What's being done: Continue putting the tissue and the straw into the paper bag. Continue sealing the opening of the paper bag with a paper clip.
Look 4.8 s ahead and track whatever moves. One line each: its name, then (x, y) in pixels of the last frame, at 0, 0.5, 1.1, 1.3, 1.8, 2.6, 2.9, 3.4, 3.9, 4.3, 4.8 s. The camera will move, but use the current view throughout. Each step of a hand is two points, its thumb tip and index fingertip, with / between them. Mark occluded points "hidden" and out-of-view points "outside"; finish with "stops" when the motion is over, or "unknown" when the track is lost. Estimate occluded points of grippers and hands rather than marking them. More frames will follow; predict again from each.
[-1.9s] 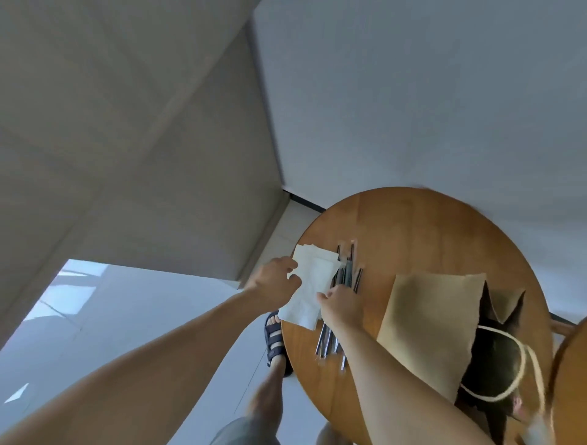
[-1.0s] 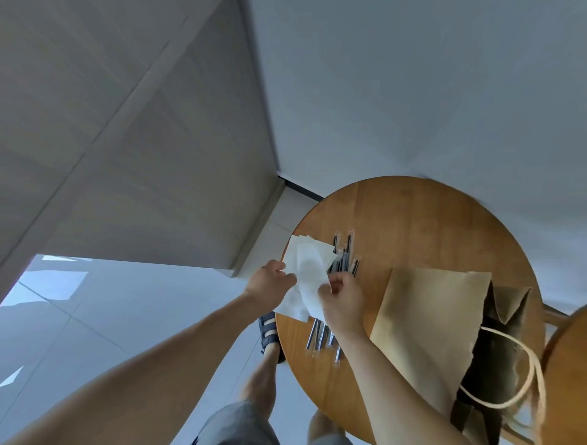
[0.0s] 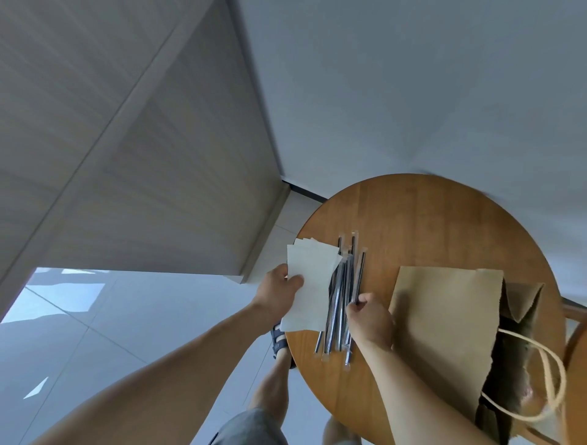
white tissue: (308, 288) (379, 227) (571, 270) outside outside (463, 362) (440, 337) (441, 342) hidden hidden hidden
wrapped black straw: (356, 305) (386, 250) (579, 288) outside outside (476, 364) (442, 345) (447, 350) hidden hidden hidden
brown paper bag with handles: (463, 339) (463, 339) (463, 339) (463, 339) (457, 353) (476, 367) (477, 356) (470, 355) (460, 354) (464, 349) (475, 351)
left hand: (297, 275)/(302, 274) (367, 224)/(368, 234) outside/(585, 245) outside (477, 423)/(449, 344) (439, 356)/(428, 371) (422, 352)/(418, 370) (420, 353)/(414, 378) (480, 435)/(456, 345) (505, 392)/(487, 377) (489, 333)/(499, 352)
right hand: (353, 303)/(358, 297) (375, 258)/(381, 253) (550, 305)/(567, 276) outside outside (465, 355)/(469, 358) (436, 332)/(441, 331) (451, 328)/(453, 318) (577, 361)/(544, 362) (515, 385)/(478, 372) (553, 348)/(547, 327)

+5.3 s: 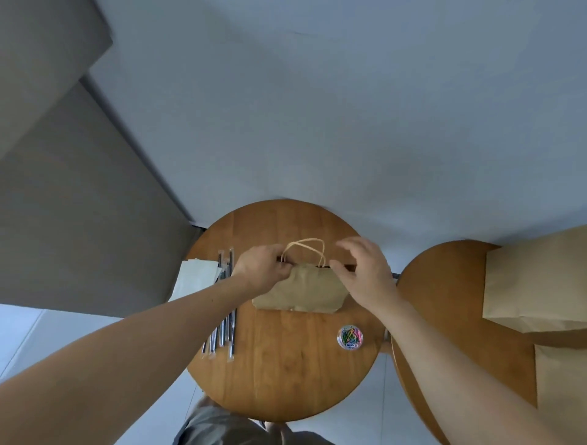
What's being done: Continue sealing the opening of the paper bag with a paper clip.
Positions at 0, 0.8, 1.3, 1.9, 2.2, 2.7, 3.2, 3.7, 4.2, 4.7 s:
brown paper bag with handles: (305, 288) (313, 282) (312, 285) (312, 285) (312, 284) (311, 286) (311, 286) (297, 285) (295, 284) (292, 282)
yellow paper clip: hidden hidden hidden hidden hidden hidden (344, 311) (299, 273) (281, 256) (286, 251)
right hand: (334, 260)/(337, 249) (352, 341)/(353, 344) (359, 341)/(356, 340) (351, 340)/(354, 344) (341, 336)/(352, 347) (344, 329)/(349, 342) (340, 320)/(342, 322) (304, 283)/(304, 282) (296, 266)/(293, 256) (299, 255)/(296, 248)

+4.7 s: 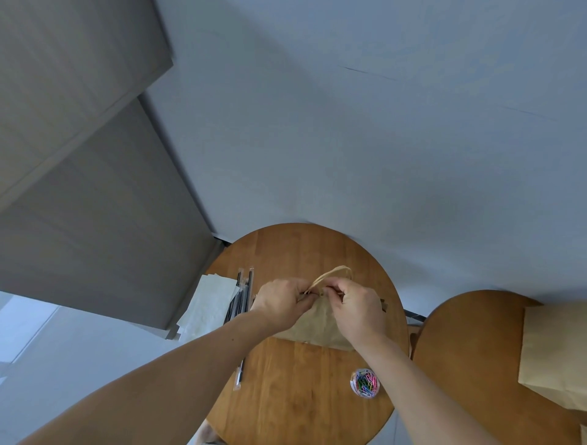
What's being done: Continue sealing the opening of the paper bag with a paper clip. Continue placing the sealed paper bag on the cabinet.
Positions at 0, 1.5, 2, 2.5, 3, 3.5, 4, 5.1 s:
brown paper bag with handles: (319, 320) (321, 321) (313, 316) outside hidden hidden hidden hidden
yellow paper clip: (322, 292) (313, 309) stops
left hand: (313, 293)/(313, 297) (272, 312)/(271, 293) (258, 290)/(267, 287) outside unknown
right hand: (325, 287)/(323, 280) (360, 320)/(367, 296) (368, 292)/(367, 294) (282, 188)/(286, 187) unknown

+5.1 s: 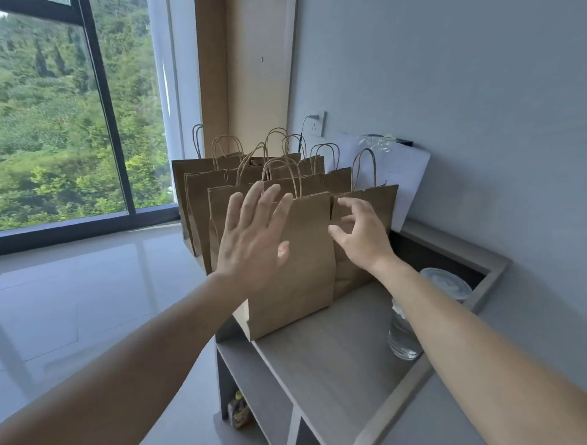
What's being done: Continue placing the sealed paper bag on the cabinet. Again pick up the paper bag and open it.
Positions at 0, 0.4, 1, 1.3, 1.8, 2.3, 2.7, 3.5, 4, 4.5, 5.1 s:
left hand: (282, 243)/(283, 196) (433, 293)/(426, 251) outside outside unknown
right hand: (329, 226)/(336, 201) (460, 299)/(477, 279) outside unknown

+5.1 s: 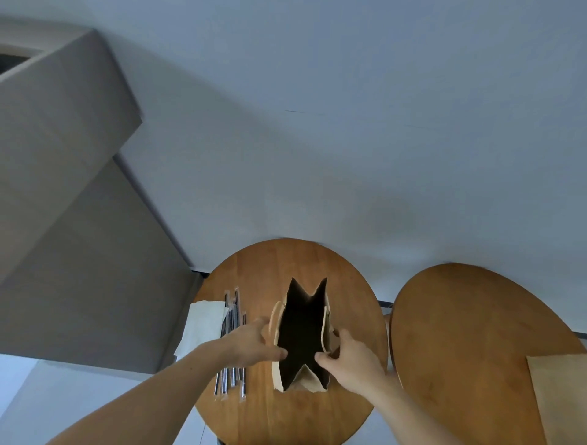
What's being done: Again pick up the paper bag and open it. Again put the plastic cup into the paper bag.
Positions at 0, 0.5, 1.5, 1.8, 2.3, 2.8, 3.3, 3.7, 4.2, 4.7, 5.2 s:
brown paper bag with handles: (302, 338) (288, 325) (288, 325) (288, 325) (288, 325) (288, 325) (288, 325) (300, 342) (303, 338) (313, 333) (317, 332)
clear lidded plastic cup: hidden outside outside outside outside outside (319, 238) (312, 267) (319, 294) (308, 331) (293, 342)
left hand: (291, 353)/(276, 317) (272, 286)/(262, 251) outside outside outside outside (274, 279)/(274, 237) (308, 347)/(283, 327) (279, 323)/(276, 335) (272, 330)/(271, 335) (272, 328)/(270, 332)
right hand: (313, 350)/(330, 328) (338, 290)/(338, 264) outside outside outside outside (310, 244)/(324, 195) (308, 276)/(321, 231) (315, 313)/(316, 256) (303, 351)/(300, 306) (294, 344)/(287, 319)

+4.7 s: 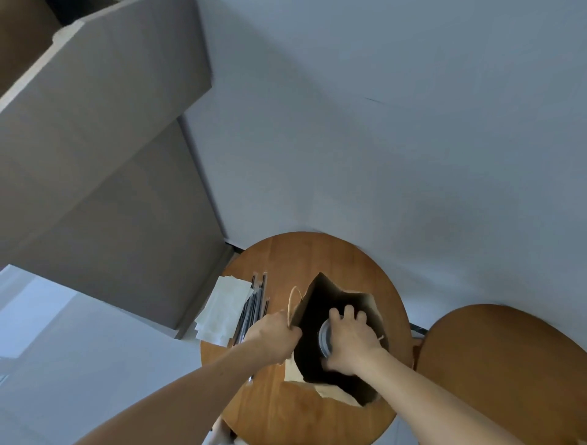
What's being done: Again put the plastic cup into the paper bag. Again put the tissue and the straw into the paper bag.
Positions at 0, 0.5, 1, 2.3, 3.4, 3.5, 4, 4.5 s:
brown paper bag with handles: (335, 341) (339, 341) (336, 340) (344, 353) stops
clear lidded plastic cup: (330, 339) (311, 343) (307, 342) hidden hidden hidden hidden hidden
left hand: (295, 328)/(293, 333) (295, 326)/(291, 329) (299, 328)/(293, 330) (206, 295)/(210, 290) (197, 307)/(199, 302) (198, 307)/(200, 302) (200, 307)/(203, 302) (202, 303)/(203, 299)
right hand: (322, 359)/(328, 311) (312, 347)/(310, 318) (310, 349)/(309, 314) (239, 318)/(244, 326) (237, 312)/(234, 324) (235, 312)/(234, 323) (240, 308)/(241, 319) (236, 305)/(238, 308)

